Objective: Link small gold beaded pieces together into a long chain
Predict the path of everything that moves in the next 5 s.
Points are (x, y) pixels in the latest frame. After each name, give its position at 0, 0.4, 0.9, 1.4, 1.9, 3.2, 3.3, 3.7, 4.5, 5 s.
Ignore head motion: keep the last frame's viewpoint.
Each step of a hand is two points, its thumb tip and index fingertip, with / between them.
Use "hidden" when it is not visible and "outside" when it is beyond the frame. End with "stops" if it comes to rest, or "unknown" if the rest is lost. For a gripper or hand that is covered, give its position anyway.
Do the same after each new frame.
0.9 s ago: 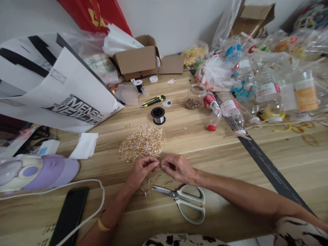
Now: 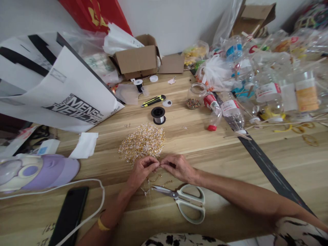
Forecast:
right hand: (161, 166)/(160, 168) (161, 166)/(160, 168) (162, 166)/(162, 168) (162, 167)/(162, 169) (162, 167)/(162, 169) (160, 168)/(161, 162) (160, 170)/(160, 163) (162, 173)/(160, 166) (159, 171)/(160, 170) (160, 168)/(159, 169)

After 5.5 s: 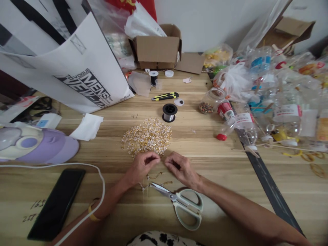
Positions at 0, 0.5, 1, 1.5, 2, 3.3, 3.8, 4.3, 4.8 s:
left hand: (159, 160)/(160, 162) (158, 154)/(161, 153) (155, 152)/(157, 153) (156, 153)/(159, 154) (159, 157)/(159, 159) (164, 160)/(163, 158) (165, 162)/(165, 160) stops

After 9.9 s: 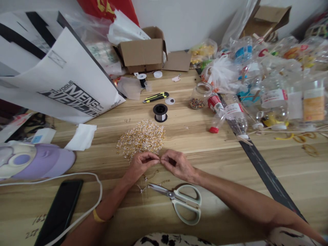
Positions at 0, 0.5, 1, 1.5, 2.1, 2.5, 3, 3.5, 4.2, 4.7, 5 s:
left hand: (159, 162)/(159, 161) (160, 162)/(160, 162) (160, 163)/(159, 162) (159, 161)/(160, 162) (160, 160)/(159, 162) (160, 161)/(159, 161) (162, 165)/(160, 163) (162, 165)/(160, 164) (163, 169)/(161, 167) (164, 169)/(160, 169) (161, 166)/(160, 166)

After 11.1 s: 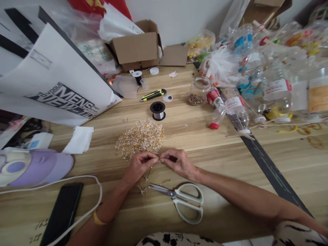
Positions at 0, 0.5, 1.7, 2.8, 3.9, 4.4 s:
right hand: (161, 160)/(160, 162) (161, 160)/(160, 161) (160, 162)/(161, 159) (158, 163)/(163, 162) (161, 157)/(163, 168) (160, 158)/(158, 159)

